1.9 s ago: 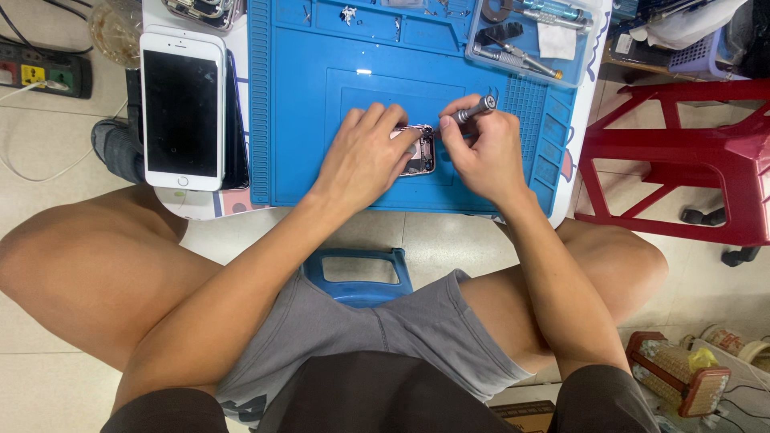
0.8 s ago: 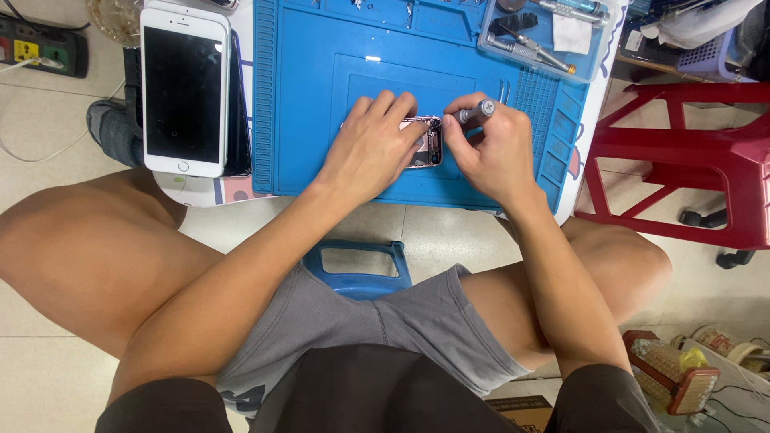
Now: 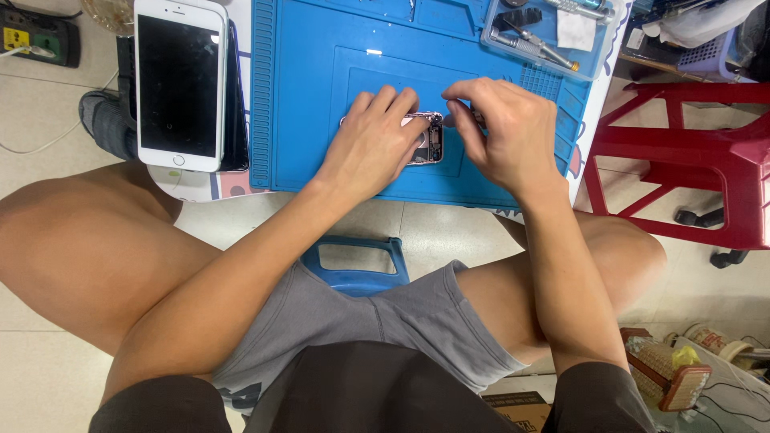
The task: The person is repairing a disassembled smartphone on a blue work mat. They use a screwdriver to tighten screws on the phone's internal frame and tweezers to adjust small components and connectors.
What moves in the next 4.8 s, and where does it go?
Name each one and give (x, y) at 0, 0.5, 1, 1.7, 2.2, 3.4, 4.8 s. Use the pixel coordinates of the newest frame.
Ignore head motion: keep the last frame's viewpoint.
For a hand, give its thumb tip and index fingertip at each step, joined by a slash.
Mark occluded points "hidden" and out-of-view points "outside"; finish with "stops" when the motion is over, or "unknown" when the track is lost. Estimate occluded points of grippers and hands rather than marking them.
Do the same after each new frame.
silver precision screwdriver: (463, 117) (465, 114) (460, 111) (499, 110) (504, 110) (497, 110) (502, 113)
left hand: (416, 136)/(417, 124) (415, 136)/(418, 124) (415, 138)/(417, 123) (415, 137)/(425, 120) (409, 131)/(427, 119) (379, 30)/(371, 26) (427, 99)/(438, 105)
right hand: (455, 97)/(448, 98) (453, 102)/(452, 92) (452, 96)/(447, 99) (499, 87)/(496, 75) (485, 94)/(496, 99) (473, 108)/(478, 107) (470, 110)/(477, 96)

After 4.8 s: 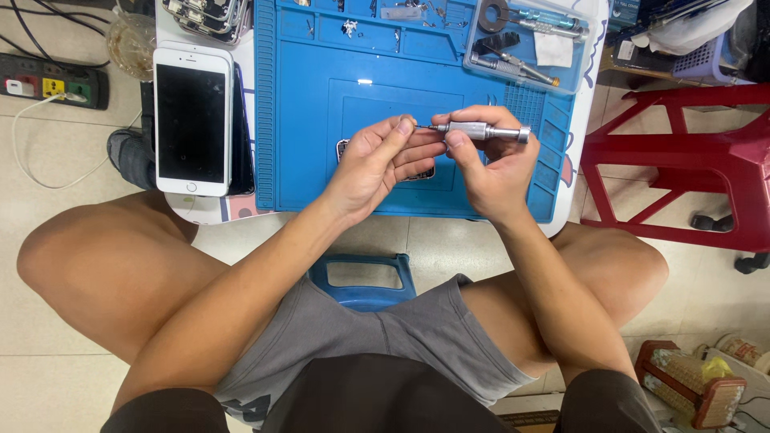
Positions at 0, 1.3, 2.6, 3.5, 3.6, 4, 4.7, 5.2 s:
silver precision screwdriver: (478, 131) (481, 122) (479, 125) (478, 124) (478, 124) (487, 118) (475, 122) (473, 123)
left hand: (410, 122)/(421, 127) (426, 138)/(425, 128) (425, 136)/(432, 138) (423, 136)/(430, 132) (423, 135)/(429, 126) (408, 160)/(411, 126) (402, 172)/(405, 151) (403, 171)/(404, 150)
right hand: (447, 130)/(454, 117) (463, 122)/(461, 114) (471, 122)/(461, 116) (470, 122)/(461, 116) (470, 121)/(461, 115) (465, 117)/(464, 113) (450, 128)/(450, 122) (449, 129)/(449, 122)

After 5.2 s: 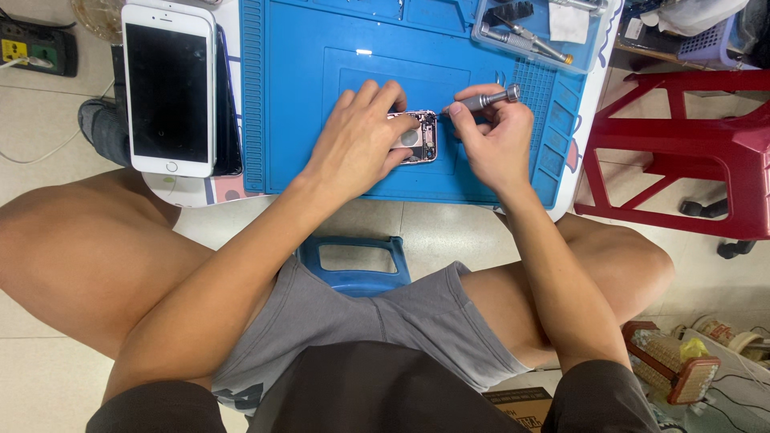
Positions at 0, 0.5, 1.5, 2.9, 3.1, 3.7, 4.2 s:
silver precision screwdriver: (481, 101) (480, 101) (477, 102) (454, 103) (455, 103) (444, 110) (445, 110)
right hand: (456, 107)/(455, 99) (454, 104)/(454, 105) (451, 107)/(453, 107) (428, 107)/(449, 79) (439, 98)/(449, 92) (455, 90)/(441, 85) (452, 90)/(443, 76)

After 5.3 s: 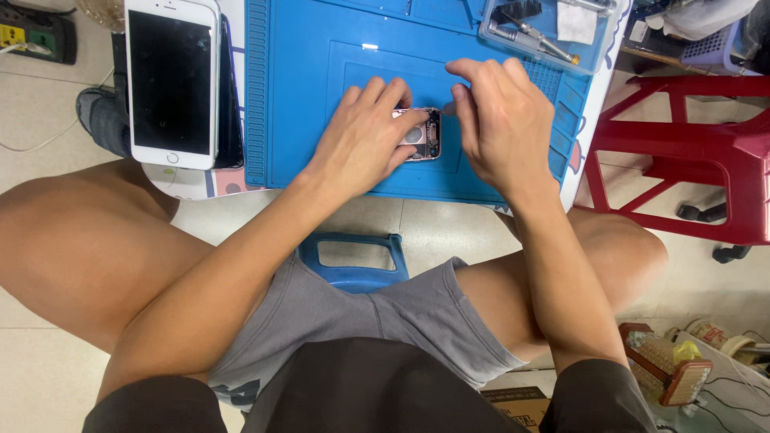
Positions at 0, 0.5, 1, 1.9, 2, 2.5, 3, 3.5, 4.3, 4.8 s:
opened rose-gold phone housing: (397, 135) (397, 135) (392, 134) (396, 124) (403, 91) (341, 31) (398, 100) (432, 110) (430, 83) (430, 82)
silver precision screwdriver: (457, 107) (485, 111) (498, 101) (472, 106) (492, 94) (477, 57) (568, 8) (557, 25) (550, 19) (550, 19)
curved metal tweezers: hidden hidden hidden hidden hidden hidden (500, 116) (500, 116) (493, 97) (502, 88)
left hand: (412, 149)/(422, 114) (410, 150)/(429, 112) (411, 150)/(426, 106) (393, 149)/(400, 63) (398, 117)/(359, 14) (366, 73)/(353, 62) (387, 112)/(389, 99) (414, 106)/(426, 102) (384, 104)/(407, 89) (378, 105)/(394, 97)
right hand: (462, 82)/(453, 70) (492, 90)/(494, 67) (472, 95)/(474, 102) (445, 110)/(446, 114) (454, 93)/(453, 98) (462, 57)/(436, 67) outside (560, 29)/(567, 11) (490, 112)/(498, 114) (484, 90)/(478, 77)

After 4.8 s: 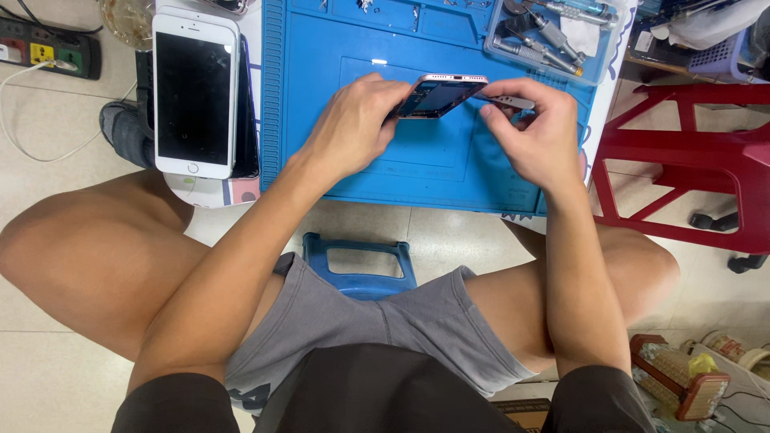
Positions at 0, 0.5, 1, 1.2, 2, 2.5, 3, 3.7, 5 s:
opened rose-gold phone housing: (437, 96) (435, 77) (432, 69) (432, 69) (411, 59) (448, 106) (434, 144) (436, 132) (433, 116)
curved metal tweezers: (505, 102) (501, 72) (502, 51) (493, 54) (519, 74) (502, 76) (455, 54) (434, 39) (438, 40)
left hand: (387, 118)/(403, 110) (387, 119)/(406, 91) (396, 120)/(402, 79) (399, 121)/(398, 81) (415, 112)/(410, 60) (403, 117)/(427, 107) (389, 138)/(405, 135) (390, 129)/(406, 129) (421, 122)/(435, 105)
right hand: (489, 103)/(483, 91) (484, 74)/(480, 74) (482, 52)/(478, 47) (471, 56)/(466, 53) (500, 74)/(494, 69) (489, 76)/(483, 69) (441, 52)/(433, 52) (426, 39)/(422, 37) (428, 41)/(425, 43)

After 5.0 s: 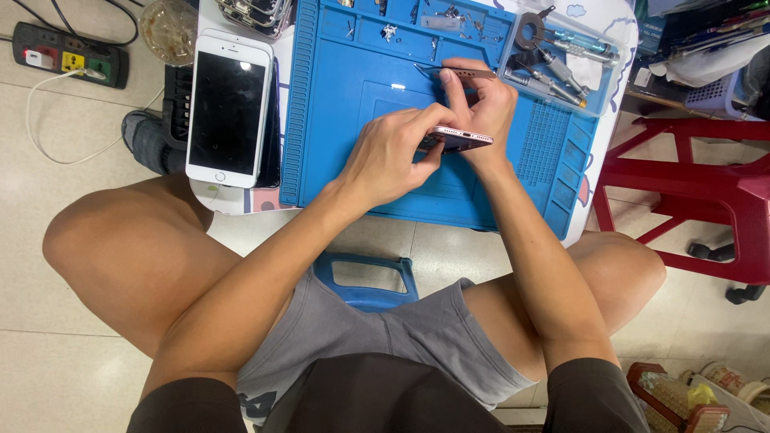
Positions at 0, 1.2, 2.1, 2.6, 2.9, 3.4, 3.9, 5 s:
opened rose-gold phone housing: (450, 140) (468, 141) (480, 144) (461, 144) stops
curved metal tweezers: (458, 72) (563, 131) (548, 135) (553, 182) (527, 185) (526, 185) (526, 183) (541, 181)
left hand: (438, 145)/(453, 130) (476, 132)/(486, 120) (473, 142)/(484, 148) (477, 133)/(482, 133) (477, 133)/(482, 127) stops
right hand: (446, 72)/(443, 73) (547, 131)/(537, 120) (533, 139)/(522, 130) (534, 167)/(526, 166) (523, 168)/(507, 169) (519, 169)/(502, 169) (519, 167)/(499, 168) (521, 165)/(516, 165)

